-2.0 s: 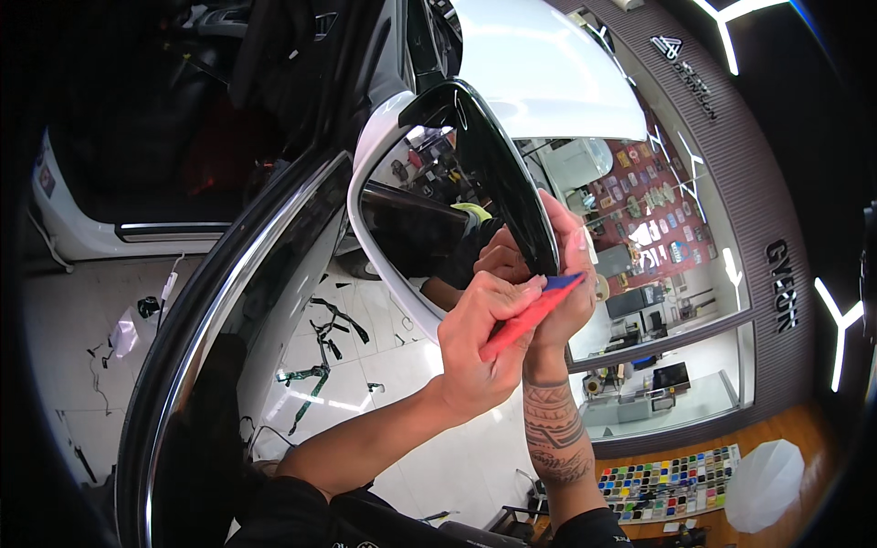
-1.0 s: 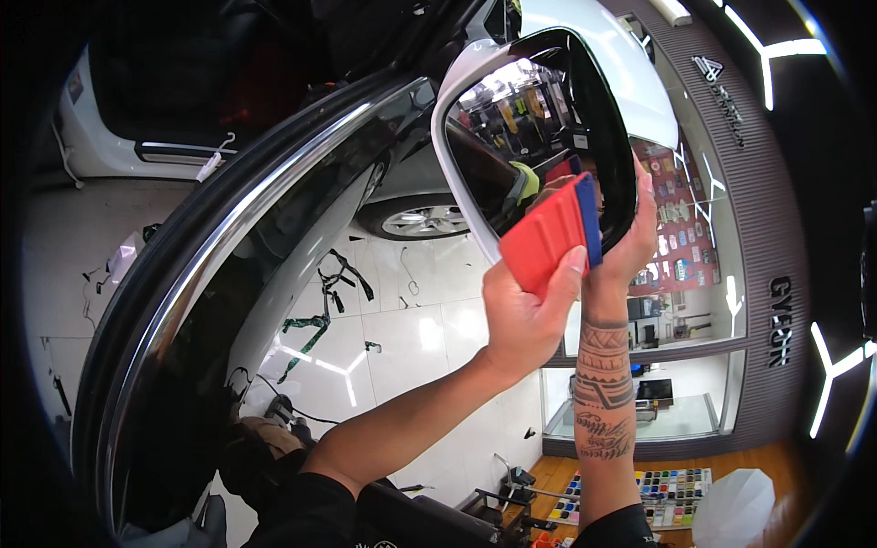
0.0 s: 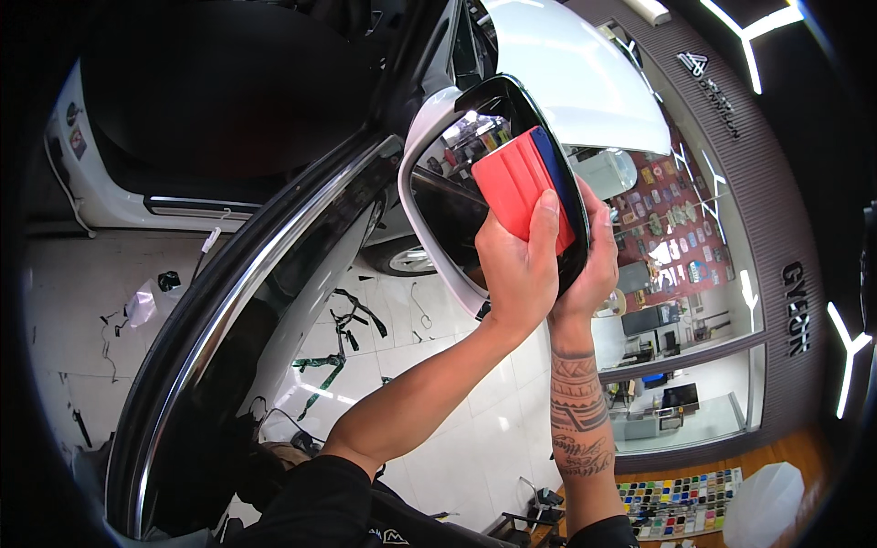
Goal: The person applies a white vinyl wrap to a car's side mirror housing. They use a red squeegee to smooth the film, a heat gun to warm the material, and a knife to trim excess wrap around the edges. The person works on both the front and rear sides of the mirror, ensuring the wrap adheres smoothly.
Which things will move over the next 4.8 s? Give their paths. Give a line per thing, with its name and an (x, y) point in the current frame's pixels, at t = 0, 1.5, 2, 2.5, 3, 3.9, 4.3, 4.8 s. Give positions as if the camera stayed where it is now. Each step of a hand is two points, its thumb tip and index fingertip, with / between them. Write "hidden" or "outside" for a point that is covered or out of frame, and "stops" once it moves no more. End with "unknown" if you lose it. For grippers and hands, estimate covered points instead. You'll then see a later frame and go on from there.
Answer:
red squeegee with blue felt edge: (525, 192) (444, 204) (479, 205) (476, 177) (493, 218) hidden hidden hidden
left hand: (548, 194)/(548, 193) (455, 201)/(461, 186) (492, 113)/(500, 118) (478, 78)/(491, 95) (531, 127)/(530, 131) (529, 130)/(508, 130) (512, 134)/(503, 138) (518, 141)/(503, 132)
right hand: (613, 207)/(570, 177) (567, 160)/(579, 189) (545, 149)/(567, 172) (568, 163)/(569, 179) (568, 159)/(572, 174) (571, 142)/(586, 174) (537, 114)/(567, 136) (535, 120)/(563, 135)

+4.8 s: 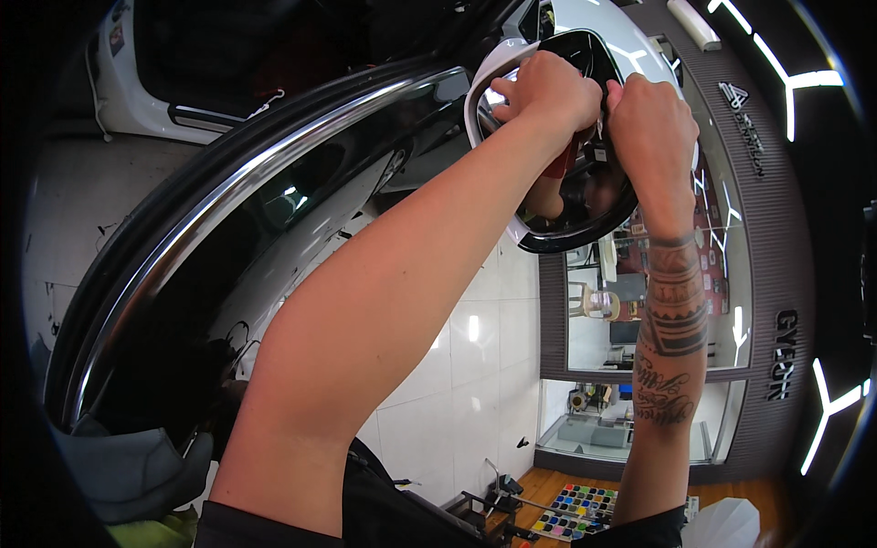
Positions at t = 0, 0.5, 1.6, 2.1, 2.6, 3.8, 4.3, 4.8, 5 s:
red squeegee with blue felt edge: hidden hidden (530, 162) (537, 164) (572, 126) (564, 98) (608, 131) (578, 112) (601, 172)
left hand: (588, 100)/(573, 90) (601, 105)/(581, 101) (572, 91)/(560, 86) (524, 102)/(522, 103) (583, 97)/(575, 84) (576, 70)/(573, 76) (609, 115)/(595, 120) (588, 83)/(574, 87) (618, 146)/(596, 159)
right hand: (611, 83)/(630, 103) (622, 92)/(634, 111) (609, 88)/(617, 99) (600, 76)/(620, 96) (653, 106)/(629, 124) (660, 150)/(626, 147) (646, 174)/(655, 154) (639, 158)/(633, 150) (651, 159)/(633, 150)

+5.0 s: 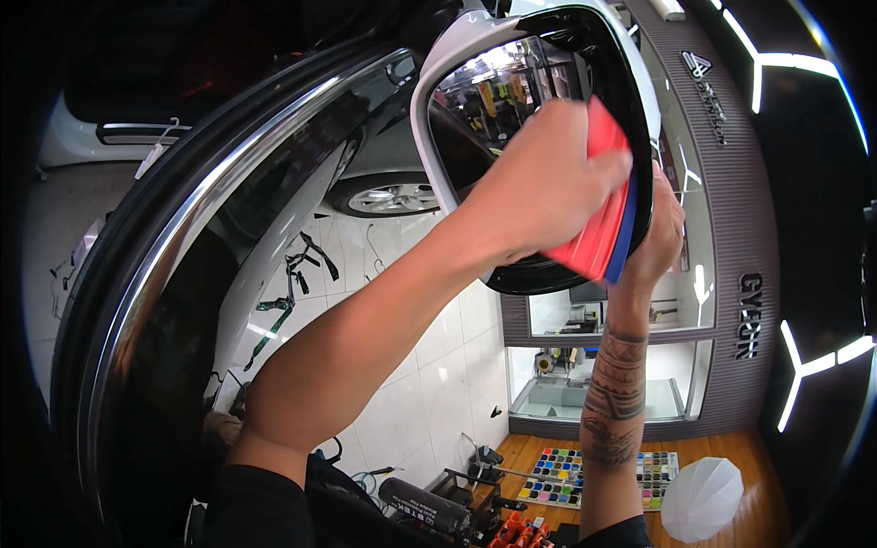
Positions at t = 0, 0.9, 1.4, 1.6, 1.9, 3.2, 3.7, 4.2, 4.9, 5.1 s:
red squeegee with blue felt edge: (595, 195) (575, 254) (546, 217) (560, 138) (578, 64) hidden (383, 58) hidden hidden hidden
left hand: (621, 165)/(587, 174) (600, 233)/(580, 227) (565, 197)/(556, 189) (582, 115)/(570, 106) (606, 63)/(584, 65) (539, 56)/(491, 41) (532, 46)/(506, 42) outside outside outside
right hand: (651, 173)/(627, 156) (657, 170)/(620, 164) (616, 205)/(646, 175) (621, 202)/(652, 173) (631, 201)/(648, 175) (563, 55)/(567, 63) (547, 36)/(561, 49) (571, 143)/(573, 126) (606, 108)/(601, 112) (664, 149)/(654, 139)

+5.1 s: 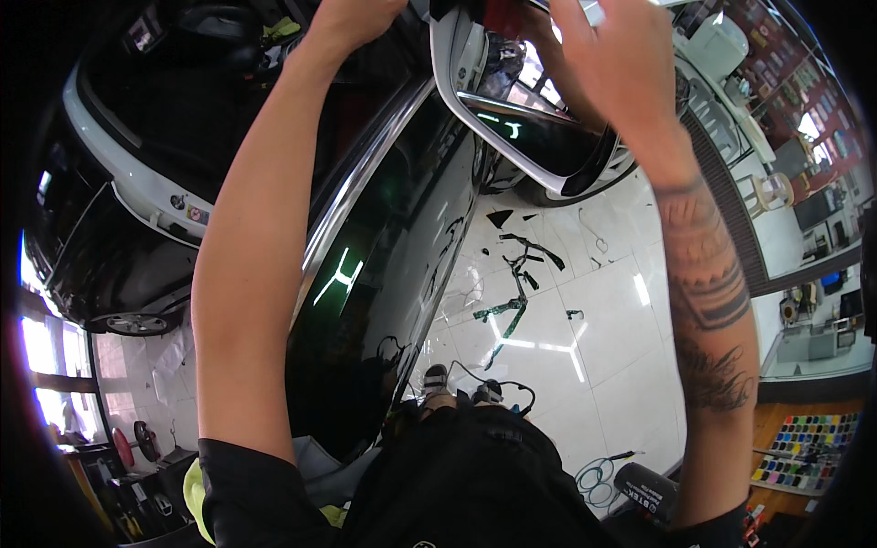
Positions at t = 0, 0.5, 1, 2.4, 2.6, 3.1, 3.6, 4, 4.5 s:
red squeegee with blue felt edge: hidden hidden hidden hidden (314, 82) (315, 64) (299, 52) (280, 39) (279, 35)
slim metal utility knife: hidden hidden (470, 269) (416, 56) (403, 52) (402, 39) (393, 17) (376, 6) outside
left hand: outside outside outside (439, 20)/(423, 23) (431, 8)/(414, 18) (436, 1)/(418, 14) outside/(401, 8) outside/(389, 3) outside
right hand: outside (662, 547)/outside (489, 290)/(474, 270) (399, 57)/(379, 62) (404, 41)/(374, 45) (423, 20)/(378, 15) outside outside outside

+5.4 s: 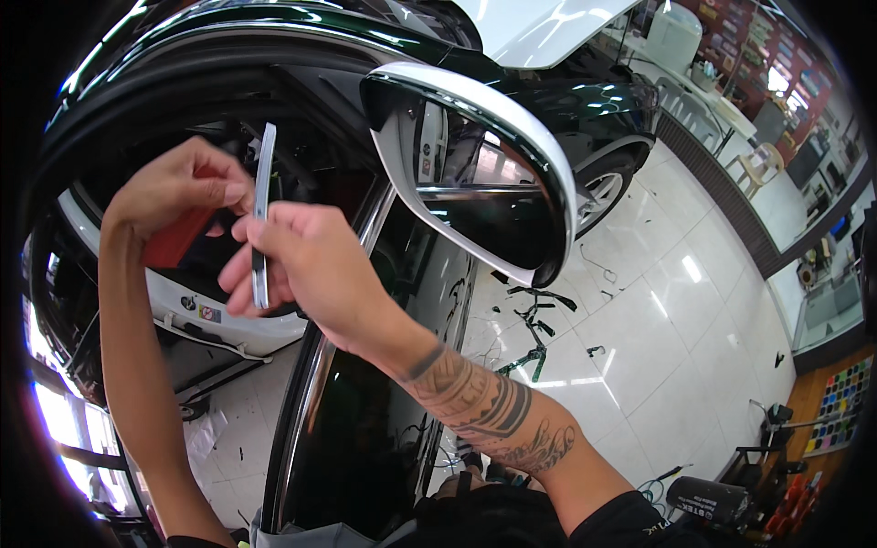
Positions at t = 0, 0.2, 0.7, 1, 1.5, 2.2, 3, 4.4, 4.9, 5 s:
red squeegee with blue felt edge: (175, 238) (249, 261) (411, 162) (433, 152) (446, 140) (451, 150) (461, 166) (333, 205) (352, 202) (355, 201)
slim metal utility knife: (260, 216) (353, 218) outside (406, 19) (372, 22) (378, 32) (385, 36) (377, 27) (372, 33) (371, 33)
left hand: (248, 186)/(250, 199) (329, 171)/(333, 177) (376, 120)/(397, 110) (390, 101)/(403, 97) (387, 96)/(397, 86) (382, 95)/(394, 90) (401, 84)/(388, 105) (400, 120)/(349, 105) (378, 108)/(373, 112) (372, 109)/(369, 115)
right hand: (264, 208)/(245, 228) (365, 255)/(342, 268) (538, 36)/(519, 46) (407, 52)/(426, 42) (392, 71)/(398, 49) (405, 53)/(413, 28) (398, 66)/(417, 43) (381, 75)/(413, 53) (393, 80)/(417, 54) (394, 80)/(418, 54)

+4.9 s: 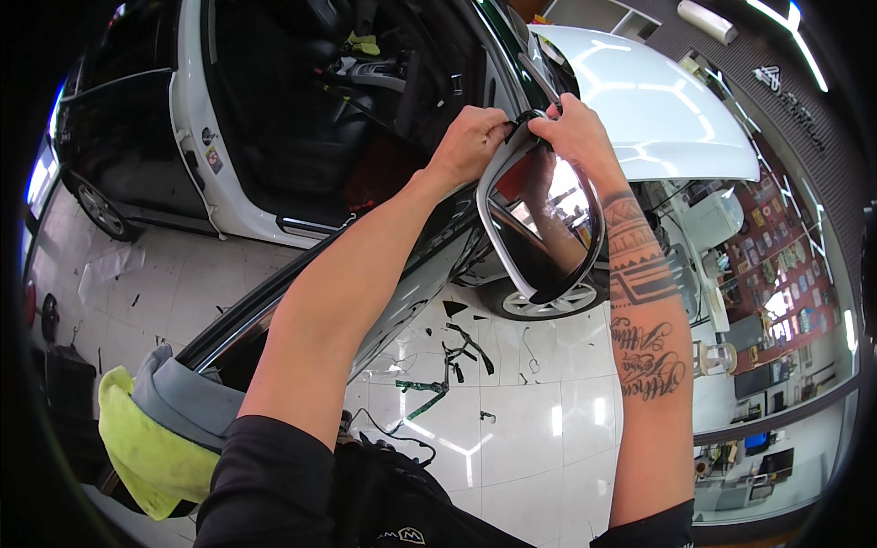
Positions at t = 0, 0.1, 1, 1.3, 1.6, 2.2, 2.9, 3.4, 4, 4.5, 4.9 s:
red squeegee with blue felt edge: (434, 170) (434, 171) (438, 181) (434, 157) (402, 147) (453, 284) (547, 229) (553, 235) (551, 247) (502, 215) (519, 217)
slim metal utility knife: (544, 85) (543, 85) (569, 91) (584, 93) (613, 91) hidden hidden hidden hidden hidden hidden
left hand: (509, 130)/(502, 129) (504, 127)/(498, 128) (460, 141)/(450, 140) (451, 165)/(452, 165) (452, 99)/(454, 113) (482, 243)/(484, 244) (550, 139)/(555, 158) (550, 138)/(556, 151) (547, 153)/(551, 160) (485, 151)/(496, 146) (499, 169)/(520, 178)
right hand: (532, 122)/(554, 119) (532, 123)/(554, 119) (559, 129)/(574, 126) (575, 119)/(579, 124) (598, 119)/(598, 126) outside (563, 120)/(585, 140) (547, 114)/(582, 136) (556, 122)/(580, 127) (553, 162)/(573, 145) (545, 226)/(566, 188)

